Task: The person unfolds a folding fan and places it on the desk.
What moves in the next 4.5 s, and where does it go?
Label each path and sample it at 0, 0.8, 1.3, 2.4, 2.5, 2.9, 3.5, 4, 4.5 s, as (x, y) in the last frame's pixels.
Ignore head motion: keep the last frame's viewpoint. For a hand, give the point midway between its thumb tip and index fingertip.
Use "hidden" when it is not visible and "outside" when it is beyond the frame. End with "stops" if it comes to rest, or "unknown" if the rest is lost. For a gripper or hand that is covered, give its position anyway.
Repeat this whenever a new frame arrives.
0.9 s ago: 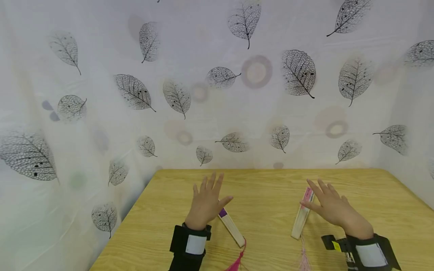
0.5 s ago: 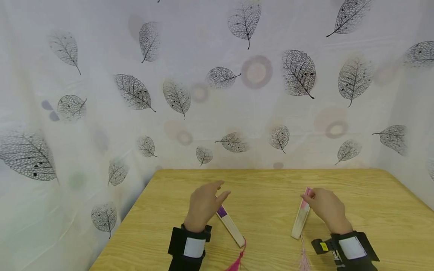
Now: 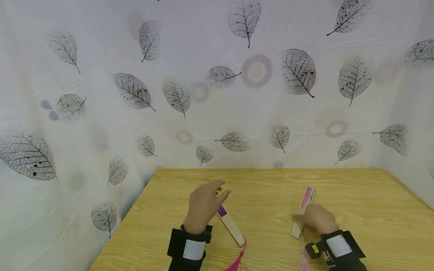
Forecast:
pink folding fan: (303, 211) (285, 176) (252, 178) stops
left hand: (228, 188) (252, 196) (255, 194) (252, 188) stops
right hand: (301, 222) (284, 199) (255, 201) (252, 195) stops

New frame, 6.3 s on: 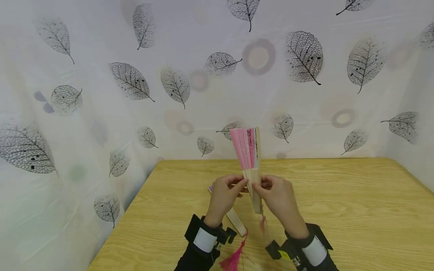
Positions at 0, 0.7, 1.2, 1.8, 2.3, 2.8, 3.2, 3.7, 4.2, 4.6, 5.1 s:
pink folding fan: (251, 166) (251, 164) (251, 163) (251, 161) (251, 160) (251, 158) (251, 157) (251, 157) (252, 155) stops
right hand: (255, 183) (257, 182) (258, 181) (259, 180) (260, 179) (261, 179) (262, 178) (262, 175) (265, 174) stops

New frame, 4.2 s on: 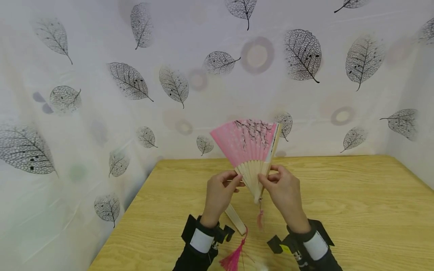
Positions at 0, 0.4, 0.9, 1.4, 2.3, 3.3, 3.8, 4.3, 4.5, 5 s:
pink folding fan: (251, 154) (251, 153) (251, 151) (251, 151) (251, 149) (249, 147) (250, 146) (249, 145) (248, 143) (246, 141)
left hand: (242, 175) (241, 175) (240, 175) (238, 174) (237, 172) (233, 171) (232, 171) (231, 169) (230, 168) (227, 166)

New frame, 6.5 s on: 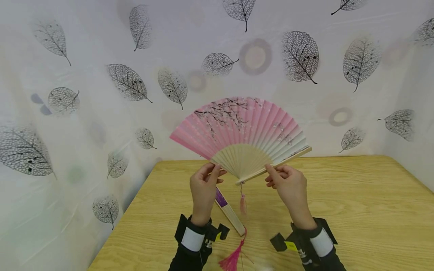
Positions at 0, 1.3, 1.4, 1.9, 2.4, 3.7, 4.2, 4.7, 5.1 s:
pink folding fan: (241, 138) (239, 134) (238, 133) (237, 132) (235, 130) (324, 176) (334, 186) (329, 186) (329, 186)
left hand: (220, 164) (217, 162) (216, 162) (215, 162) (211, 161) (302, 187) (308, 199) (272, 171) (220, 165)
right hand: (267, 169) (268, 167) (269, 167) (269, 166) (268, 167) (354, 187) (370, 207) (336, 172) (244, 204)

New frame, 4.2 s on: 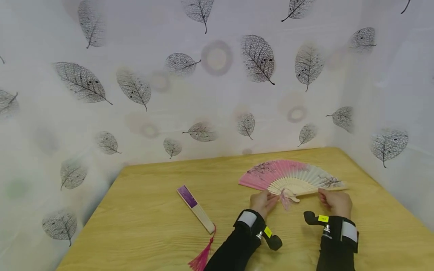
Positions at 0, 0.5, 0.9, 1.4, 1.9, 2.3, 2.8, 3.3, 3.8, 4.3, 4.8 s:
purple folding fan: (196, 209) (196, 209) (196, 209) (188, 208) (195, 171) (195, 163) (207, 167) (209, 167) (210, 166) stops
left hand: (271, 192) (235, 167) (184, 166) (176, 173) (201, 175) (208, 166) (214, 170) (214, 168) stops
right hand: (322, 193) (292, 164) (210, 202) (205, 227) (215, 194) (212, 188) (218, 179) (219, 176) stops

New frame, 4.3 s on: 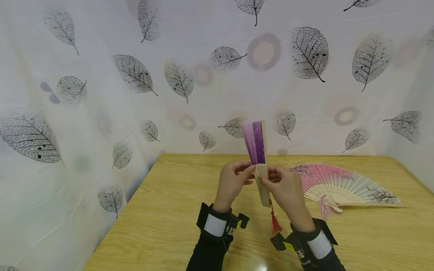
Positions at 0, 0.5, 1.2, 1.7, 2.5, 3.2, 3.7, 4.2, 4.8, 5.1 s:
purple folding fan: (259, 163) (258, 160) (258, 159) (258, 159) (260, 158) (261, 157) (261, 156) (262, 154) stops
right hand: (262, 175) (263, 174) (264, 174) (265, 173) (266, 172) (268, 172) (270, 170) (271, 169) stops

